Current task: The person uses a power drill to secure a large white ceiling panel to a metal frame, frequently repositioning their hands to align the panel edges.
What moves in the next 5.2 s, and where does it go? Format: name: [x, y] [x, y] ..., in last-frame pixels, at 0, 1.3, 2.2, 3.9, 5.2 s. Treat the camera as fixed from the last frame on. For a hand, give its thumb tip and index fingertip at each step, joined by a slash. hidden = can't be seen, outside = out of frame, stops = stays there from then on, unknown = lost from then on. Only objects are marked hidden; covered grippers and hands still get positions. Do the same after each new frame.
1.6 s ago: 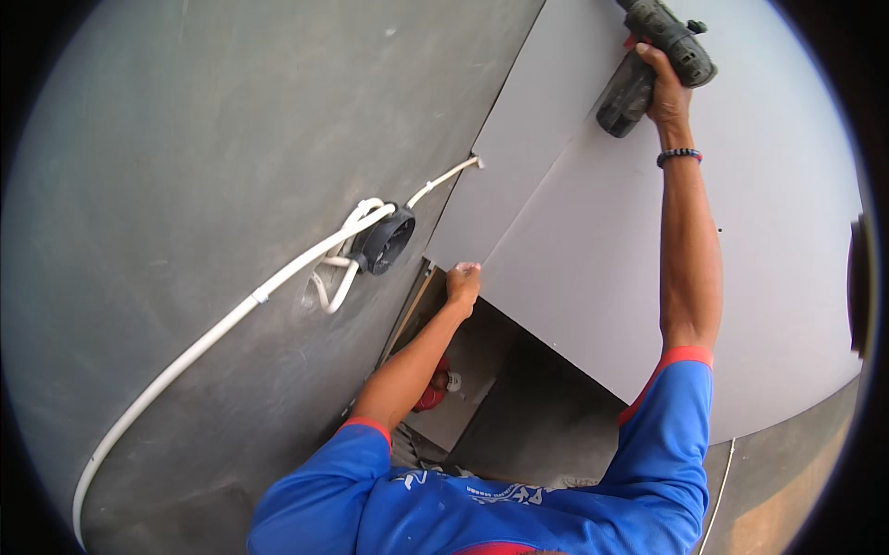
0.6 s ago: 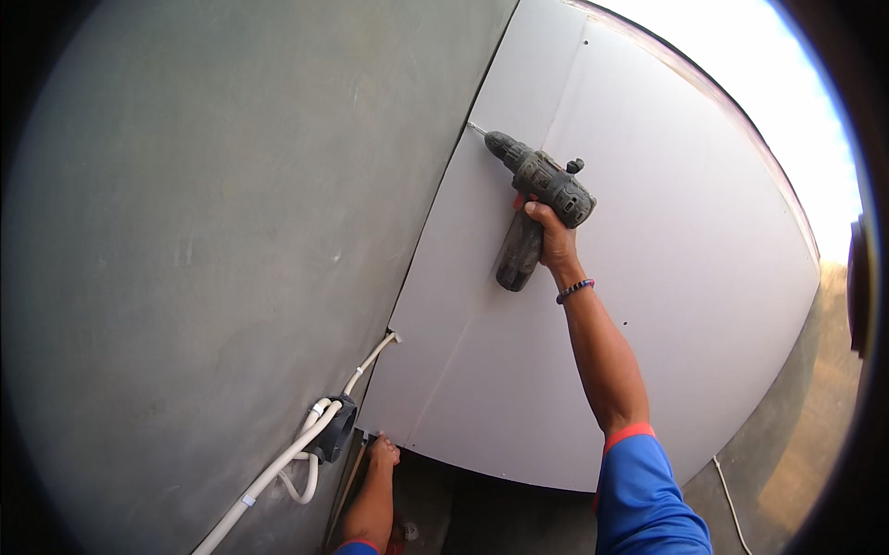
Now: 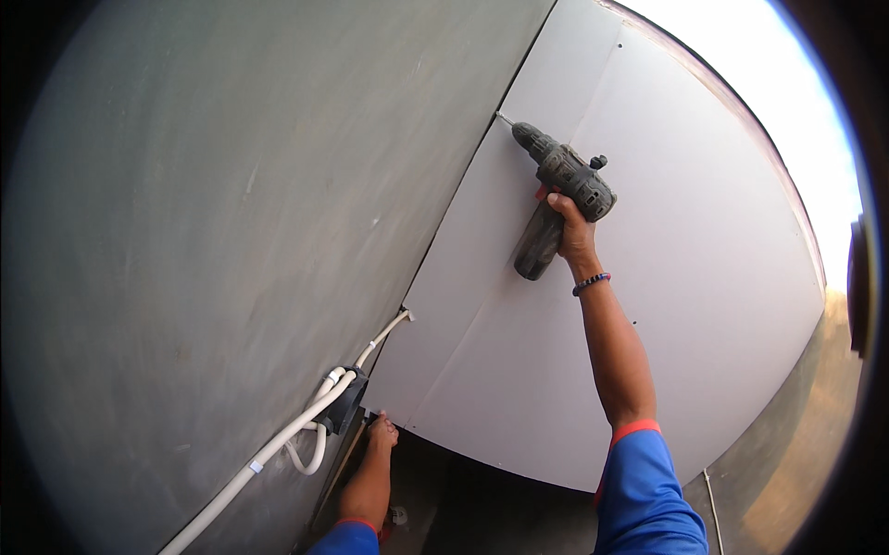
dark cordless power drill: [567, 178] [579, 189] [570, 175] [512, 196] [573, 187]
narrow white ceiling panel strip: [489, 205] [498, 221] [487, 203] [466, 118] [480, 208]
left hand: [380, 409]/[384, 417] [449, 379]/[427, 362] [488, 291]/[469, 251] [489, 272]/[467, 261] [486, 285]/[471, 244]
right hand: [553, 196]/[554, 181] [567, 201]/[568, 188] [555, 189]/[555, 171] [505, 213]/[542, 171] [549, 197]/[552, 184]

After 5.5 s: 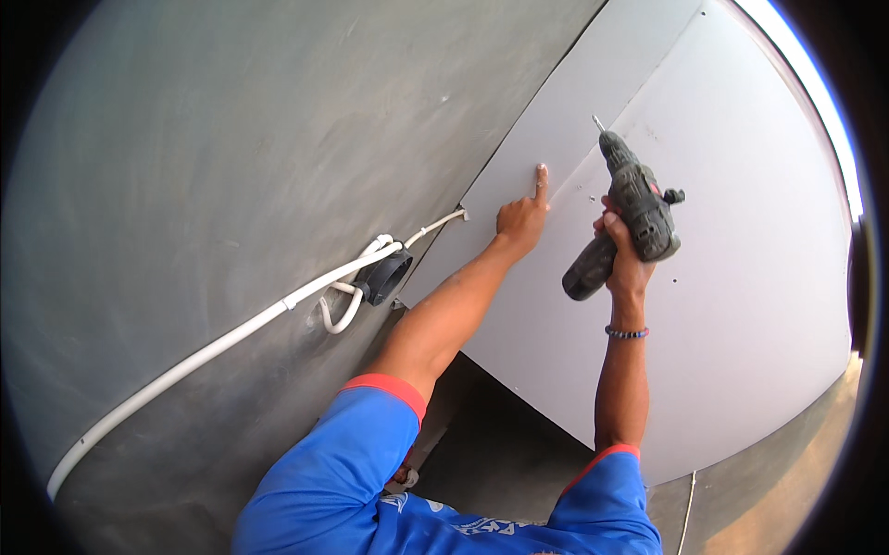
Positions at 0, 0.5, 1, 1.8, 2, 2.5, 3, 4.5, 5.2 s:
dark cordless power drill: [635, 208] [571, 361] [573, 291] [574, 237] [574, 237] [573, 239] [571, 234] [609, 187] [617, 174]
narrow white ceiling panel strip: [549, 136] [538, 139] [541, 141] [544, 134] [542, 135] [540, 137] [534, 128] [565, 103] [552, 165]
left hand: [544, 210]/[535, 167] [538, 210]/[530, 168] [537, 209]/[530, 165] [531, 205]/[528, 163] [530, 203]/[529, 163] [531, 201]/[530, 161] [512, 210]/[516, 162] [528, 211]/[525, 165] [534, 227]/[540, 183]
right hand: [609, 217]/[614, 197] [548, 373]/[586, 343] [556, 299]/[601, 264] [560, 250]/[606, 211] [559, 248]/[605, 211] [561, 251]/[602, 212] [558, 249]/[600, 211] [587, 197]/[587, 175] [608, 202]/[597, 188]

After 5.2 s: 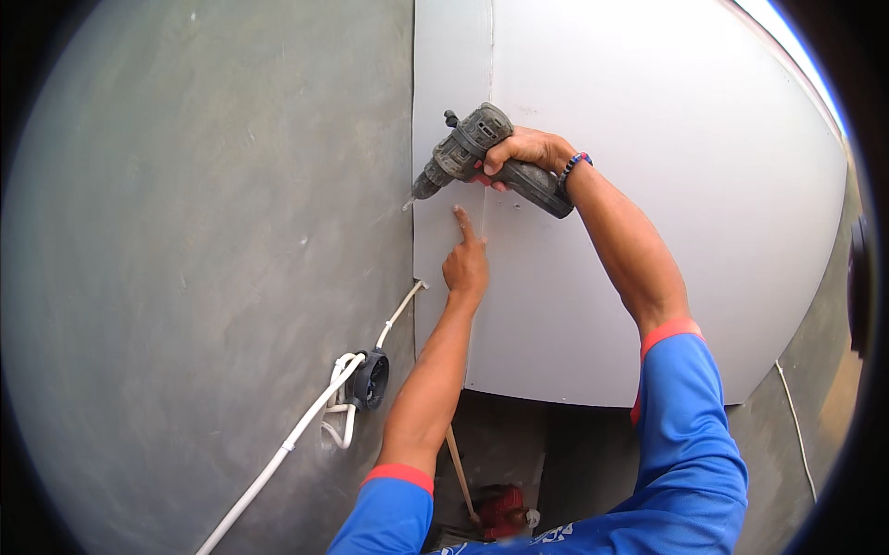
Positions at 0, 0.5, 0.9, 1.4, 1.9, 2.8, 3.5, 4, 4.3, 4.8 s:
dark cordless power drill: [475, 146] [463, 148] [461, 145] [462, 146] [469, 140] [540, 159] [541, 179] [539, 186] [547, 297] [502, 395]
narrow white ceiling panel strip: [447, 187] [447, 195] [461, 190] [469, 191] [470, 182] [465, 197] [446, 203] [438, 195] [435, 194] [427, 185]
left hand: [483, 244]/[453, 209] [488, 241]/[454, 209] [456, 360]/[452, 366] [458, 375]/[462, 383] [464, 372]/[470, 382] [485, 368]/[473, 375] [480, 353]/[473, 359] [475, 331]/[466, 338] stops
right hand: [490, 172]/[477, 171] [479, 169]/[472, 168] [475, 166]/[468, 165] [475, 167]/[469, 163] [481, 160]/[476, 157] [503, 130]/[498, 123] [484, 132]/[481, 132] [488, 142]/[482, 137] [534, 318]/[536, 272] [505, 413]/[509, 372]

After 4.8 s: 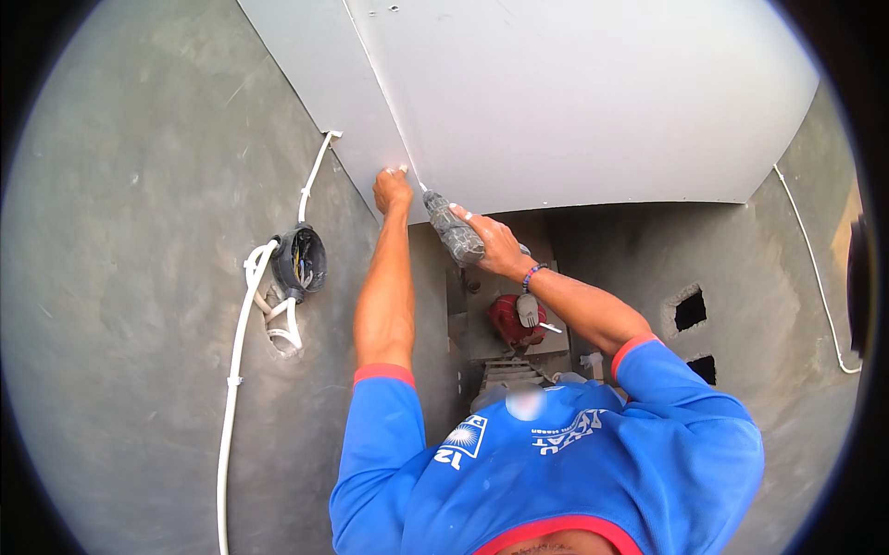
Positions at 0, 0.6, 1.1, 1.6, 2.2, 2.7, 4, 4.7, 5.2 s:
dark cordless power drill: [453, 232] [445, 220] [445, 219] [449, 143] outside outside [427, 154] outside [322, 10]
narrow white ceiling panel strip: [314, 35] [316, 34] [315, 36] [324, 24] [324, 13] [327, 17] [336, 29] outside [323, 18]
right hand: [461, 250]/[454, 205] [453, 235]/[442, 195] [458, 236]/[443, 194] [452, 155]/[451, 101] outside outside [445, 168]/[417, 122] [373, 8]/[348, 5] [345, 24]/[341, 25]

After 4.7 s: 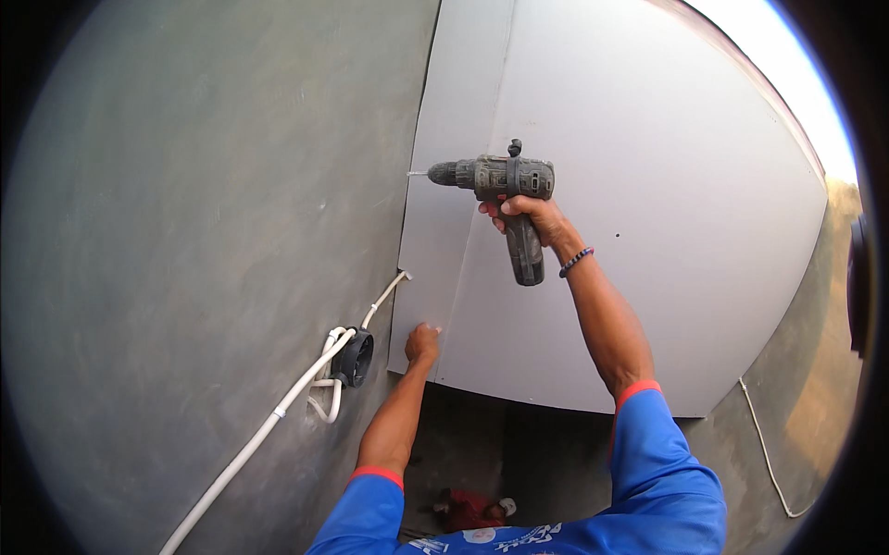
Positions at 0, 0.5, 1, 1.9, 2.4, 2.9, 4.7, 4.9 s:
dark cordless power drill: [507, 183] [466, 180] [465, 175] [471, 166] [477, 166] [474, 166] [480, 169] [483, 171]
narrow white ceiling panel strip: [451, 153] [438, 172] [444, 168] [440, 173] [448, 176] [453, 164] [457, 195] [461, 200]
left hand: [439, 329]/[430, 333] [439, 329]/[431, 334] [439, 330]/[432, 335] [406, 355]/[410, 365] [390, 360]/[399, 367] [388, 367]/[397, 375] [408, 368]/[413, 371] [410, 369]/[416, 372]
right hand: [507, 208]/[488, 191] [476, 202]/[469, 199] [476, 197]/[472, 194] [484, 184]/[478, 181] [488, 185]/[483, 183] [487, 187]/[480, 183] [491, 182]/[479, 174] [493, 183]/[472, 166]

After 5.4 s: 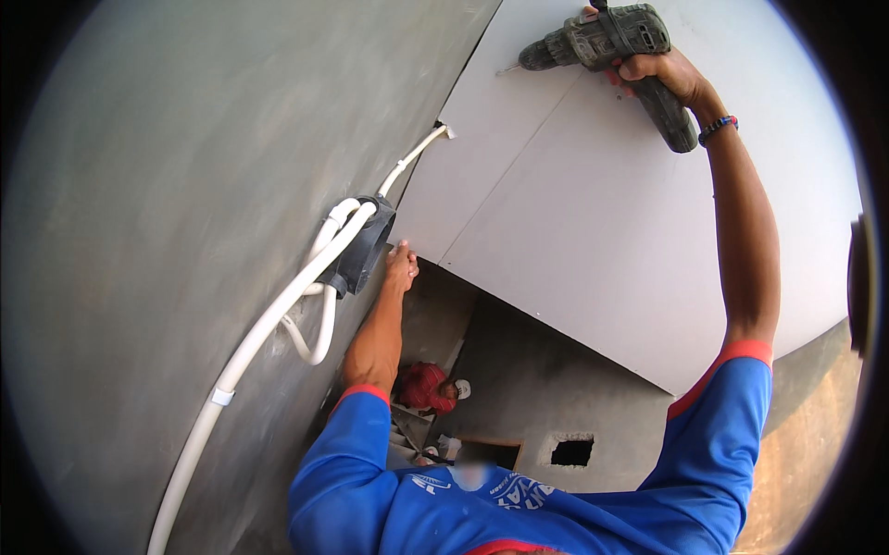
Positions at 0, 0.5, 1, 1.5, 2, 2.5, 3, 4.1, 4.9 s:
dark cordless power drill: [614, 44] [618, 50] [618, 54] [610, 46] [631, 75] [611, 49] [615, 45] [607, 45] [602, 47]
narrow white ceiling panel strip: [522, 67] [524, 67] [525, 64] [521, 55] [521, 71] [515, 67] [523, 69] [519, 65] [528, 48]
left hand: [403, 239]/[409, 246] [406, 241]/[409, 251] [408, 243]/[412, 256] [405, 243]/[408, 250] [405, 248]/[409, 259] [410, 249]/[413, 257] [458, 195]/[423, 164] [450, 203]/[416, 173] [491, 132]/[460, 85]

